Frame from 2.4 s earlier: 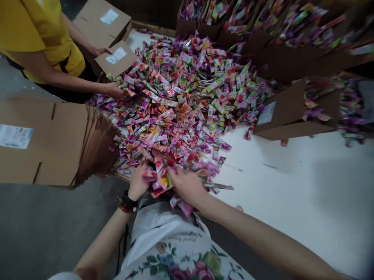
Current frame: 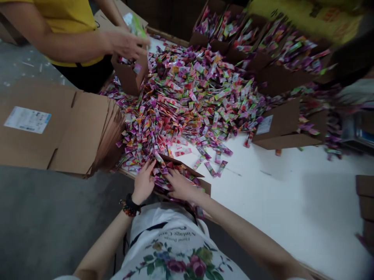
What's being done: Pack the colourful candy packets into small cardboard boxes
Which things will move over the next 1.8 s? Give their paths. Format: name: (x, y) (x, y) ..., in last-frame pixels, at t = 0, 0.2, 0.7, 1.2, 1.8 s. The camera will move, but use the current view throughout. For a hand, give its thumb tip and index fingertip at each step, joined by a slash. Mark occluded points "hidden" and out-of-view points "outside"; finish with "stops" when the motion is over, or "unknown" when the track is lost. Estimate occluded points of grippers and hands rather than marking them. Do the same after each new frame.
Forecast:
left hand: (148, 178)/(155, 160) (154, 179)/(164, 164) (166, 175)/(167, 167) (150, 162)/(154, 149) (156, 157)/(158, 158)
right hand: (170, 192)/(163, 175) (179, 194)/(171, 177) (190, 194)/(176, 183) (189, 174)/(176, 166) (161, 188)/(155, 174)

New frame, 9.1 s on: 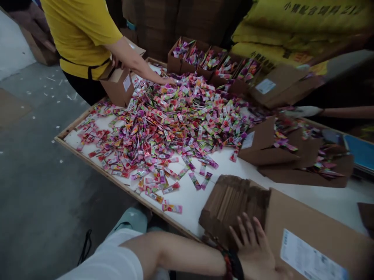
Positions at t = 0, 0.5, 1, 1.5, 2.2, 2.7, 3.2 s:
stack of flattened cardboard boxes: (280, 229) (261, 232) stops
folding cardboard box with white label: (321, 245) (182, 187) (145, 176) (139, 186) (146, 183) (150, 180) (149, 177)
left hand: outside/(256, 219) (136, 163)/(134, 153) (119, 160)/(115, 155) (117, 166)/(120, 163) (134, 158)/(137, 153) (135, 185)/(147, 169) (136, 192)/(156, 171)

